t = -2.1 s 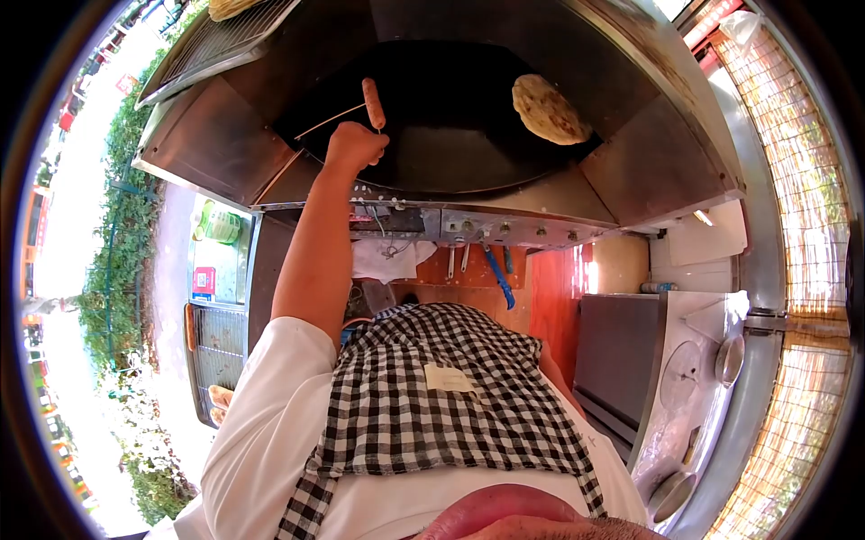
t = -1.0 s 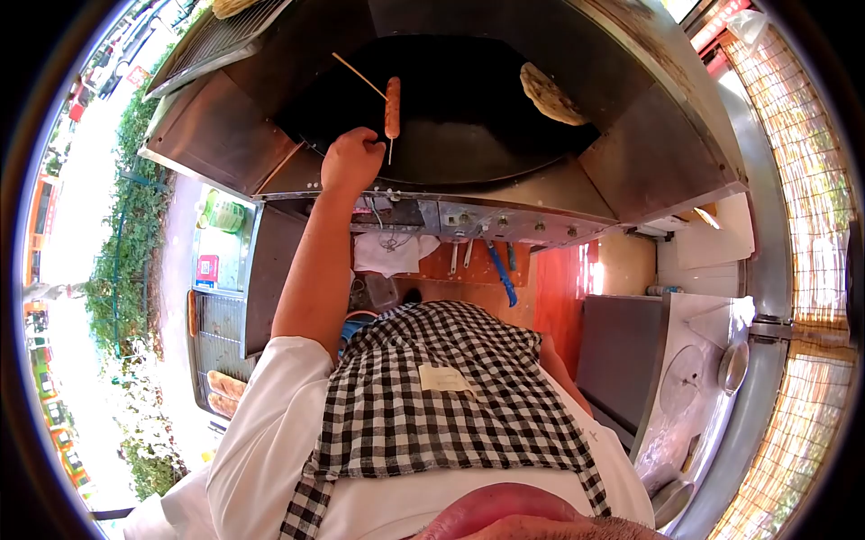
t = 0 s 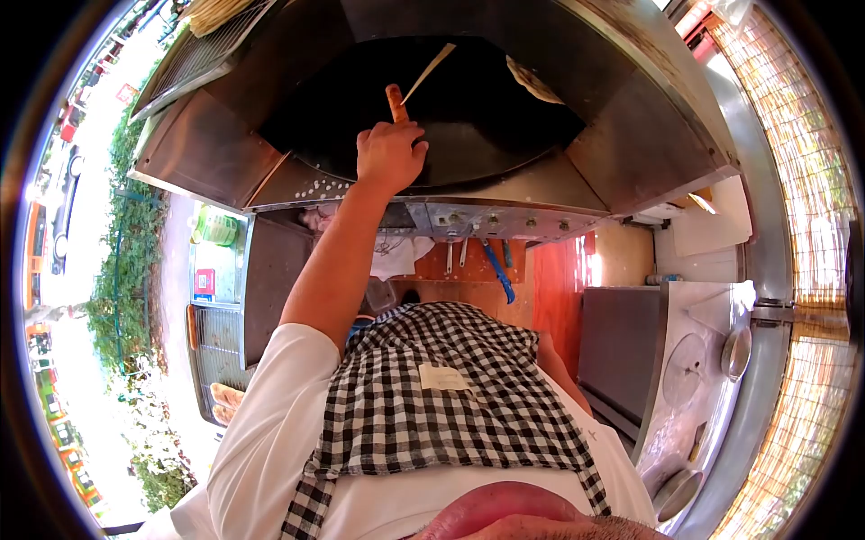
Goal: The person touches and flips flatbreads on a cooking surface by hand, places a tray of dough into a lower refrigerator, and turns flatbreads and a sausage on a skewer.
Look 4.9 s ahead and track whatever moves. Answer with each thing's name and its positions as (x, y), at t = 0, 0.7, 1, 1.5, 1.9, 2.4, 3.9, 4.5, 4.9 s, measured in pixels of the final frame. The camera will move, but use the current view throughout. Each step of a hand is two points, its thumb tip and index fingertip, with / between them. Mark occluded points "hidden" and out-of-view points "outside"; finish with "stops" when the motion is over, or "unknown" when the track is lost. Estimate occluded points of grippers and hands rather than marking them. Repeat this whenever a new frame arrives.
sausage on a skewer: (397, 107) (448, 121) stops
left hand: (419, 144)/(417, 133) (363, 176)/(359, 159) (342, 204)/(338, 189) (336, 228)/(330, 214) unknown
right hand: (527, 328)/(527, 333) (526, 328)/(525, 332) (524, 324)/(525, 328) (526, 319)/(526, 326) (538, 324)/(538, 330) (539, 333)/(542, 339) (502, 347)/(505, 356) (518, 320)/(525, 333) (528, 307)/(533, 319)

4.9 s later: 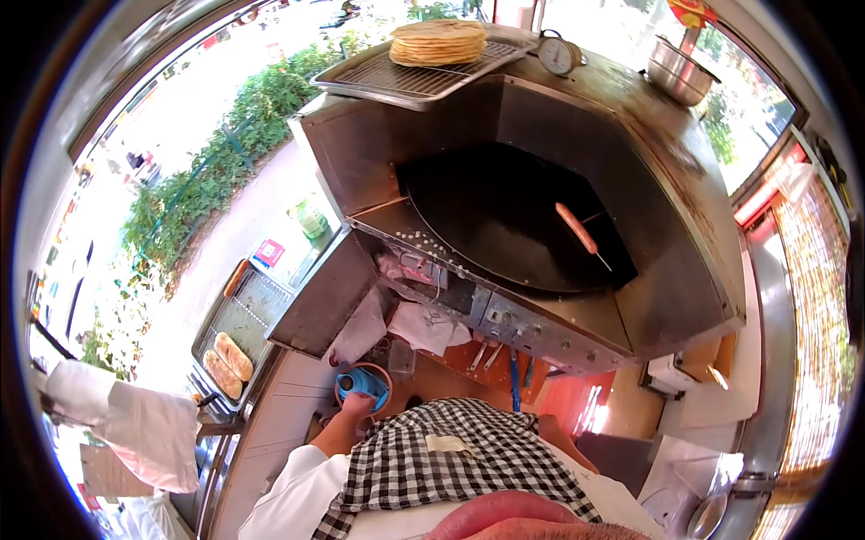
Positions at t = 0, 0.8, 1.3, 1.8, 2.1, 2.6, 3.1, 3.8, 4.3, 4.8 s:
left hand: (373, 400)/(372, 401) (382, 410)/(380, 411) (389, 410)/(386, 410) (380, 412)/(379, 413) (367, 400)/(368, 401) (357, 412)/(356, 413) (359, 406)/(356, 405) (355, 411)/(354, 410) (355, 404)/(355, 405) (353, 404)/(351, 401)

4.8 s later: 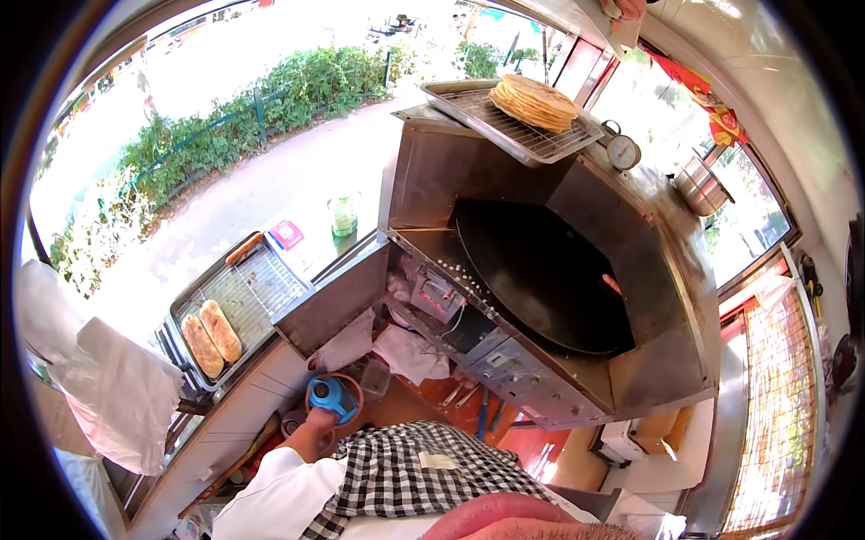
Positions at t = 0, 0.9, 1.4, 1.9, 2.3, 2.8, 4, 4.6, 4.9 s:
left hand: (338, 414)/(334, 411) (344, 415)/(343, 415) (347, 418)/(344, 418) (349, 420)/(346, 418) (350, 421)/(346, 419) stops

